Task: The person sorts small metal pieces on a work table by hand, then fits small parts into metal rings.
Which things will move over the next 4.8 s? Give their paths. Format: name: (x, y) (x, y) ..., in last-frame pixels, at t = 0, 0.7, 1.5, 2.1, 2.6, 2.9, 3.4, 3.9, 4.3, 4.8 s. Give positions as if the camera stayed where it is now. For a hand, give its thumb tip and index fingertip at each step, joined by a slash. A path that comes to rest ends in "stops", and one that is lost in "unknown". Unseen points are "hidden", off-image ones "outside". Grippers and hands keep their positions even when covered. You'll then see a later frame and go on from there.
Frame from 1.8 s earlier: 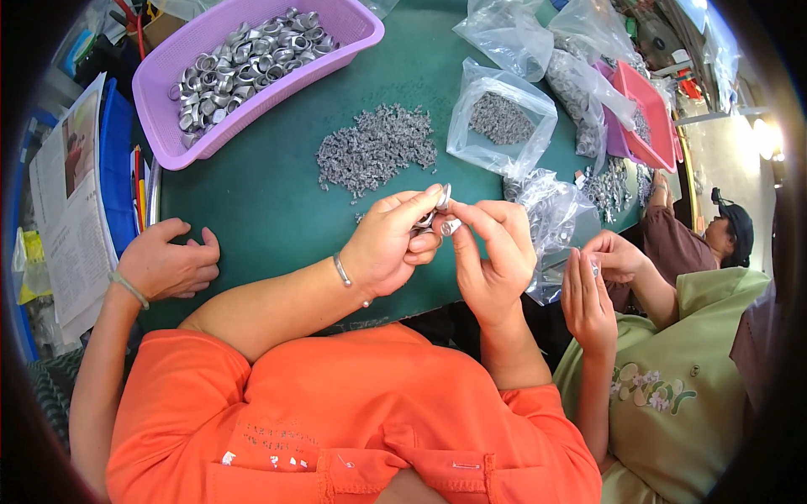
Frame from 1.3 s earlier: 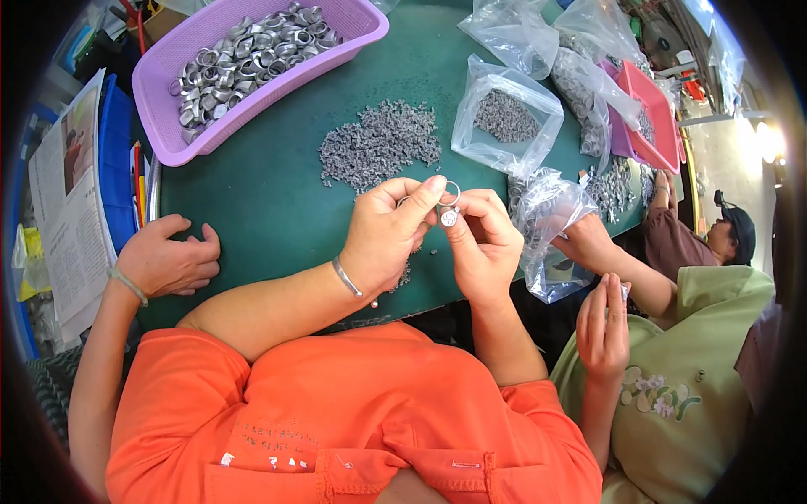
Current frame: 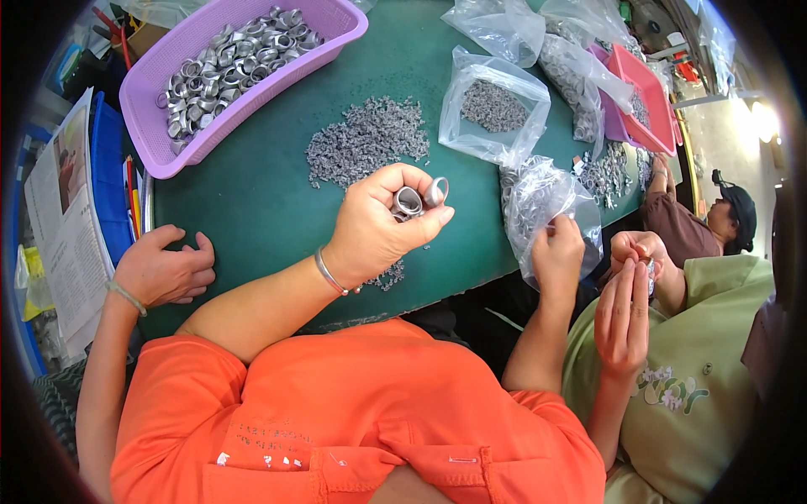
bunch of silver rings: (409, 203) (412, 215) (417, 227) (394, 219) (350, 252) (340, 254) (341, 256) (339, 254) (329, 231) (345, 247)
silver ring: hidden hidden hidden (464, 222) (400, 238) (391, 242) (389, 241) (385, 235) (363, 228) hidden
silver ring: hidden hidden hidden (455, 254) hidden hidden hidden hidden (402, 228) (385, 245)
left hand: (442, 210)/(439, 197) (445, 219)/(448, 218) (437, 194)/(451, 190) (430, 216)/(429, 215) (390, 258)/(385, 235) (377, 252)/(376, 246) (377, 250)/(373, 245) (369, 242)/(367, 237) (349, 222)/(354, 215) (370, 241)/(376, 242)
right hand: (545, 223)/(550, 214) (532, 214)/(533, 206) (535, 225)/(538, 216) (464, 216)/(451, 208) (394, 232)/(387, 234) (392, 242)/(392, 232) (391, 242)/(388, 231) (394, 242)/(381, 226) (402, 235)/(405, 191) (384, 249)/(414, 191)

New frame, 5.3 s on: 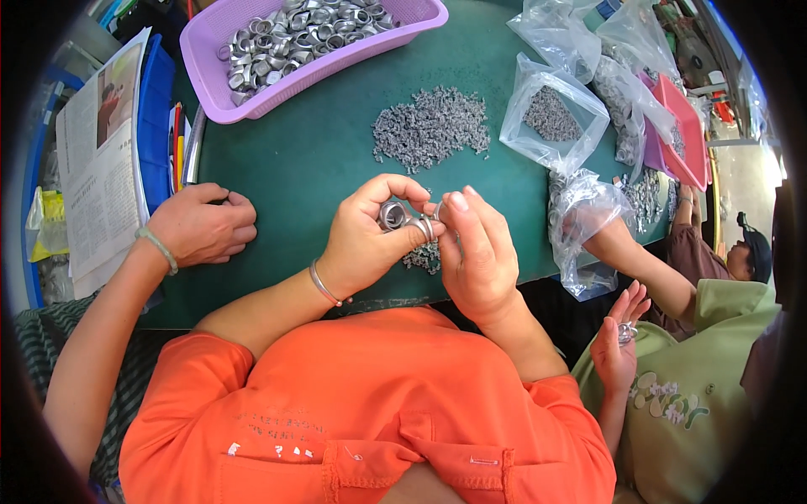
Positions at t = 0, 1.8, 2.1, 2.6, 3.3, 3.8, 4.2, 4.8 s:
bunch of silver rings: (398, 218) (402, 215) (401, 220) (407, 233) (410, 238) (414, 232) (415, 233) (398, 214)
silver ring: hidden hidden hidden hidden (456, 233) (445, 227) (441, 233) (447, 215)
left hand: (436, 222)/(426, 202) (423, 207)/(426, 198) (427, 226)/(425, 215) (429, 234)/(429, 228) (441, 242)/(442, 229) (430, 224)/(435, 224) (418, 218)/(433, 224) (421, 209)/(425, 198)
right hand: (442, 226)/(451, 193) (568, 223)/(578, 217) (566, 219)/(574, 216) (593, 226)/(597, 220) (458, 241)/(465, 229) (446, 244)/(452, 226) (449, 232)/(447, 216) (453, 222)/(454, 201)

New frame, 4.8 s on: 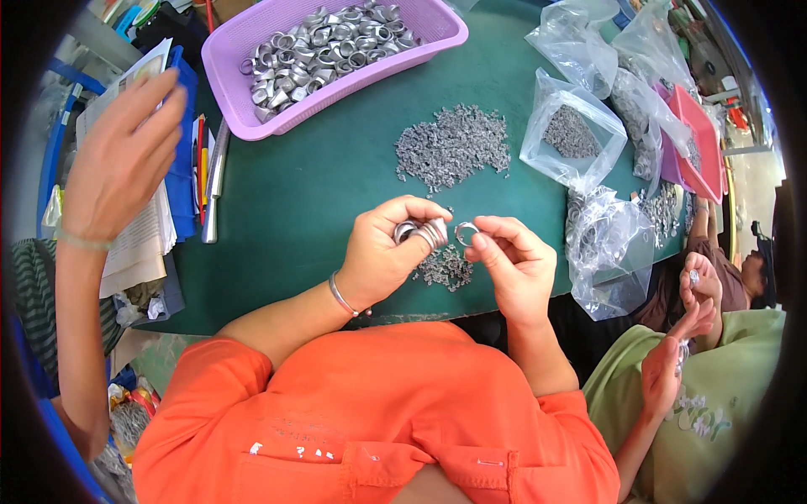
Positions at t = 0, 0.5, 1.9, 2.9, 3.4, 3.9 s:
bunch of silver rings: (419, 233) (428, 237) (427, 211) (434, 208) stops
silver ring: (467, 234) (458, 231) (320, 28) hidden hidden hidden
left hand: (441, 228)/(445, 217) (451, 236)/(450, 218) (436, 206)/(437, 195) (444, 207)/(441, 196) stops
right hand: (472, 241)/(474, 220) (462, 226)/(466, 216) (331, 26)/outside (302, 41)/(299, 35) (297, 27)/outside (310, 41)/(310, 39)

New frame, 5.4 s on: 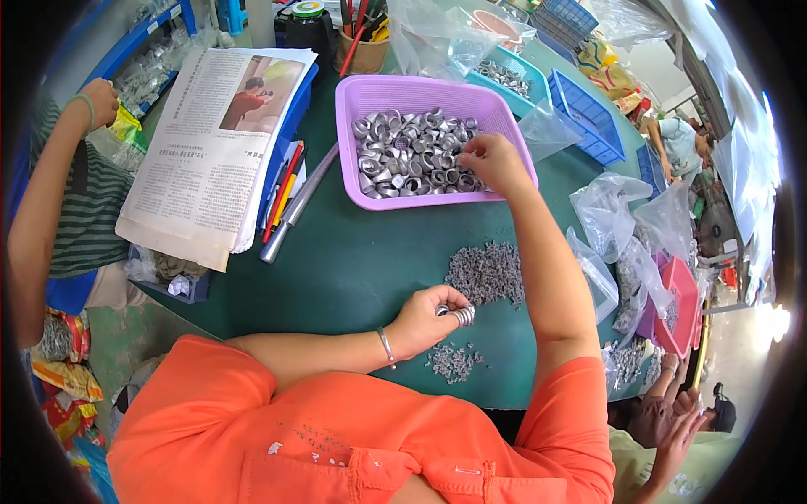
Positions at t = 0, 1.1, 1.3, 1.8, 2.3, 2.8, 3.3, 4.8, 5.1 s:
bunch of silver rings: (458, 314) (457, 315) (459, 314) (463, 311) (462, 312) (461, 314) (460, 313) (438, 309) (428, 317)
silver ring: (459, 161) (477, 138) (472, 126) (399, 92) hidden hidden hidden hidden hidden
left hand: (463, 316)/(467, 307) (465, 315)/(467, 307) (465, 314)/(467, 306) (473, 309)/(473, 303) (471, 311)/(471, 304) (469, 313)/(469, 308) (468, 312)/(470, 305) (443, 288)/(454, 296) (441, 292)/(444, 301)
right hand: (465, 155)/(470, 153) (482, 147)/(482, 123) (487, 131)/(473, 108) (396, 101)/(400, 80) (421, 105)/(418, 96) (447, 141)/(454, 138) (447, 125)/(441, 123) (584, 379)/(589, 376) (560, 380)/(562, 375)

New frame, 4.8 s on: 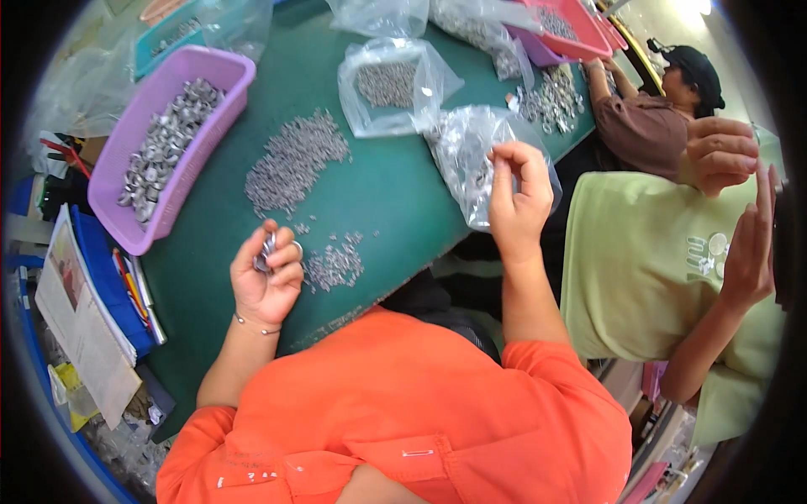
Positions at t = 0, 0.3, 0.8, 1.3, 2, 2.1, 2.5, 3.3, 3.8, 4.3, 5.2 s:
bunch of silver rings: (266, 253) (269, 267) (270, 271) (294, 263) (326, 258) (325, 260) (327, 264) (330, 265) (327, 267) (322, 261) (314, 257)
silver signet ring: hidden hidden hidden hidden (374, 242) (365, 248) (364, 251) (360, 257) (354, 253) (352, 248) (346, 242)
silver signet ring: hidden hidden hidden hidden (386, 239) (376, 245) (379, 249) (367, 249) (359, 249) (362, 244) (364, 237)
left hand: (253, 233)/(262, 231) (257, 238)/(265, 241) (268, 247)/(271, 241) (294, 235)/(298, 232) (359, 259)/(357, 244) (359, 262)/(356, 251) (359, 265)/(356, 258) (366, 275)/(362, 248) (361, 266)/(357, 235) (355, 261)/(350, 232) (347, 251)/(340, 233)
right hand: (494, 163)/(494, 155) (491, 176)/(488, 170) (481, 176)/(482, 171) (478, 170)/(486, 165) (387, 230)/(377, 222) (374, 238)/(366, 231) (366, 243)/(359, 237) (370, 251)/(370, 226) (360, 268)/(358, 235) (359, 265)/(373, 203) (369, 248)/(363, 218)

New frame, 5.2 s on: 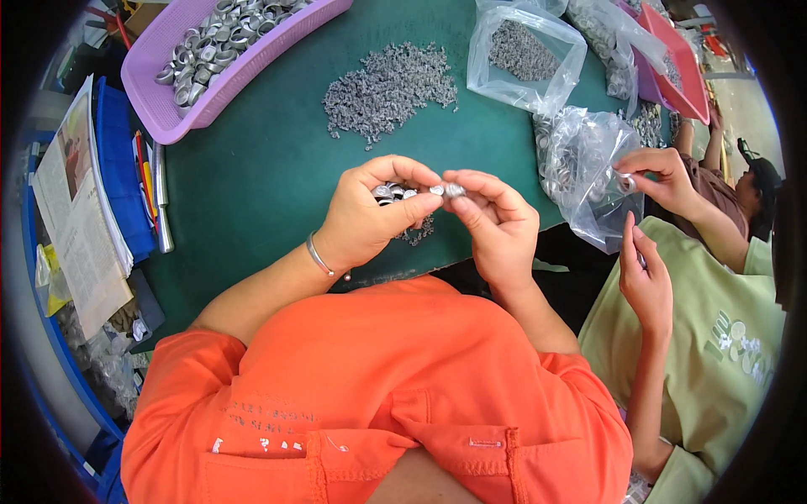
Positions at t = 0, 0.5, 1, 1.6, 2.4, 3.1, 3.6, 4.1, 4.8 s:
bunch of silver rings: (393, 194) (394, 197) (533, 202) (587, 181) (575, 165) (561, 168) (563, 163) (581, 158) hidden
silver signet ring: (436, 190) (417, 183) hidden hidden hidden hidden hidden hidden hidden
silver signet ring: (454, 192) (477, 193) (571, 209) (632, 215) (612, 199) (579, 179) (589, 180) (596, 184) hidden
left hand: (435, 201)/(432, 178) (405, 170)/(424, 166) (565, 176)/(562, 176) (610, 210)/(616, 198) (585, 138)/(596, 152) (574, 166)/(580, 149) (572, 168)/(577, 144) (592, 136)/(593, 137) (571, 137)/(575, 117)
right hand: (455, 205)/(461, 172) (478, 187)/(451, 180) (567, 198)/(569, 179) (627, 204)/(657, 214) (607, 186)/(607, 170) (575, 170)/(582, 158) (588, 170)/(587, 169) (590, 175)/(594, 168) (577, 140)/(587, 134)

